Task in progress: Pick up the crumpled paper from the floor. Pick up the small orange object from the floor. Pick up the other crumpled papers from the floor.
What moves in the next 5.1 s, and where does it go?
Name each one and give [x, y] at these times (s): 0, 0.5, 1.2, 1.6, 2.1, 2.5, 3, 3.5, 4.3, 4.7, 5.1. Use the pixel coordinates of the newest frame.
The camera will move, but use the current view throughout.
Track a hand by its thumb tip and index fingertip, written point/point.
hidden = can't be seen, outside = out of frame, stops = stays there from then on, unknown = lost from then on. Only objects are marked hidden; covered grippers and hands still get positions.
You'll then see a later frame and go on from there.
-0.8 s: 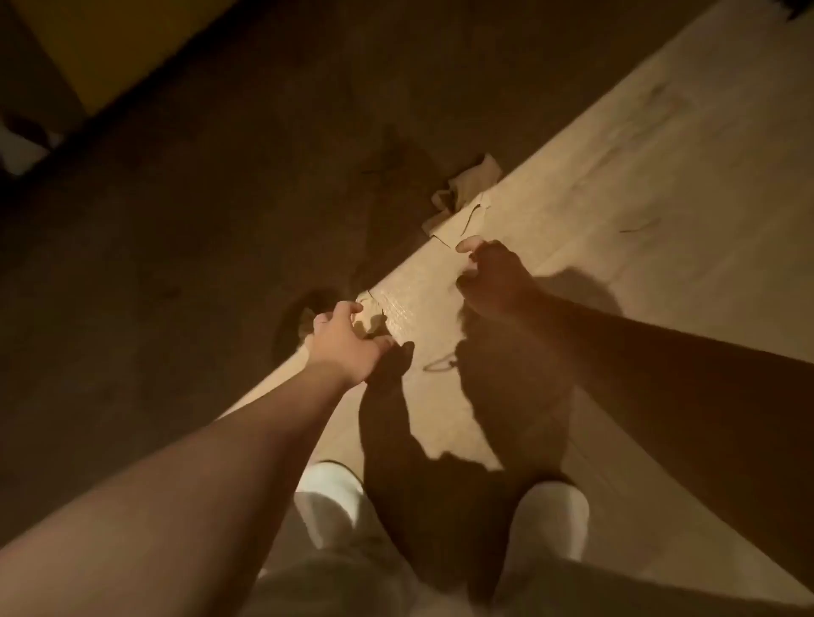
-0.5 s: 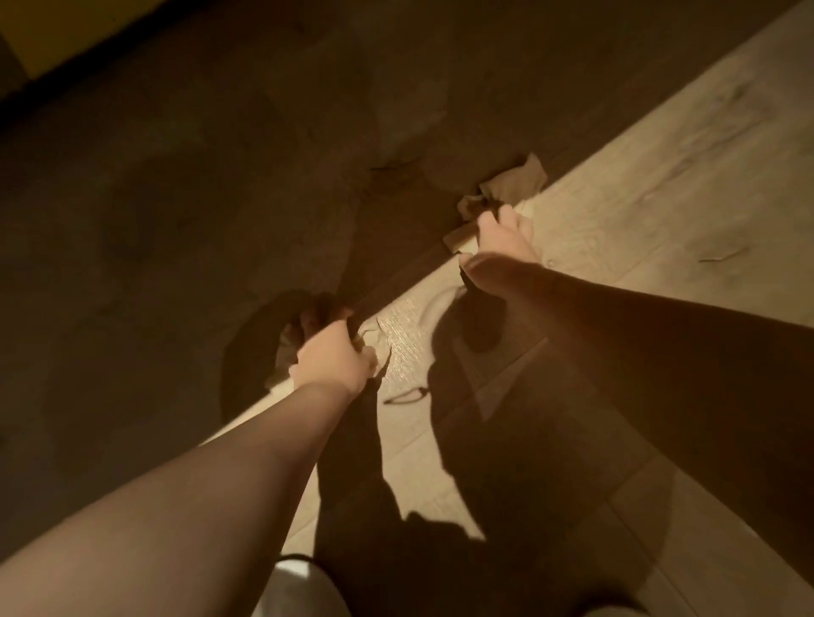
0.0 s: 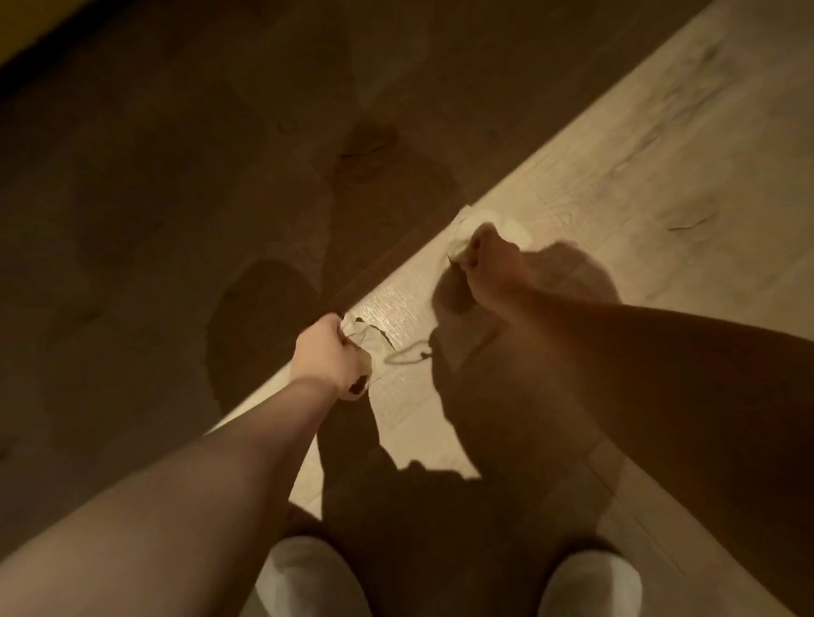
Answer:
crumpled beige paper: [362, 343] outside hidden hidden hidden outside outside outside outside hidden hidden
crumpled beige paper: [483, 234] outside hidden hidden hidden outside outside outside outside hidden hidden
left hand: [345, 352]/[349, 350] outside unknown
right hand: [474, 252]/[475, 248] outside unknown

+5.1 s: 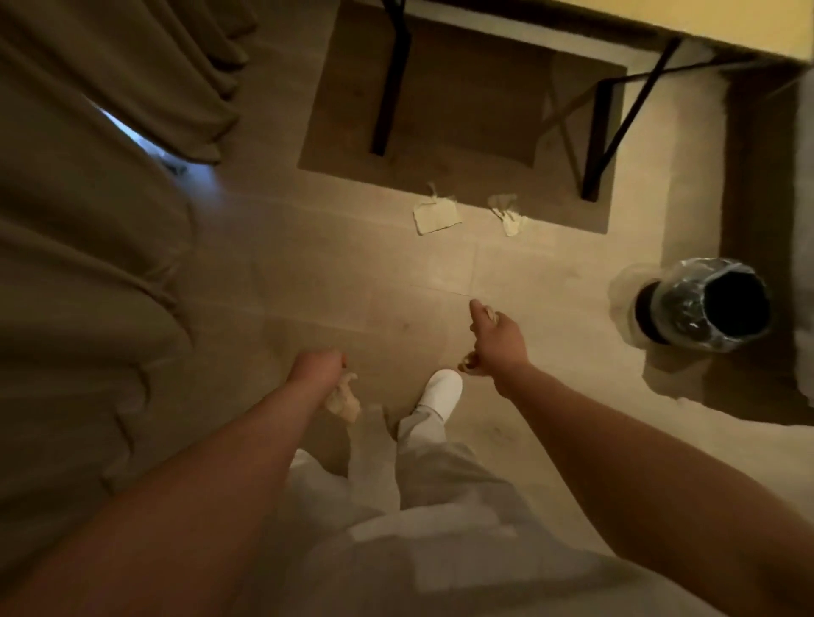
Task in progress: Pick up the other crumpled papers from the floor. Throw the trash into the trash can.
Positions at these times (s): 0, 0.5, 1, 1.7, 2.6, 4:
crumpled beige paper: [342, 399] [451, 266] [447, 224] hidden [620, 226] hidden
crumpled beige paper: [476, 350] [562, 276] [534, 246] hidden [693, 286] [741, 312]
flat torn white paper: [436, 214] [436, 214] [436, 214] [432, 214] [620, 210] [737, 293]
crumpled white tissue: [506, 214] [506, 214] [506, 214] [504, 212] [706, 248] [771, 312]
left hand: [341, 360]/[350, 370] [474, 235]/[468, 241] [468, 205]/[462, 203] [449, 221]/[446, 224] [640, 203]/[634, 195] [753, 286]/[758, 292]
right hand: [476, 298]/[474, 326] [571, 246]/[566, 253] [528, 216]/[529, 226] [508, 221]/[511, 226] [709, 258]/[693, 265] [758, 305]/[744, 310]

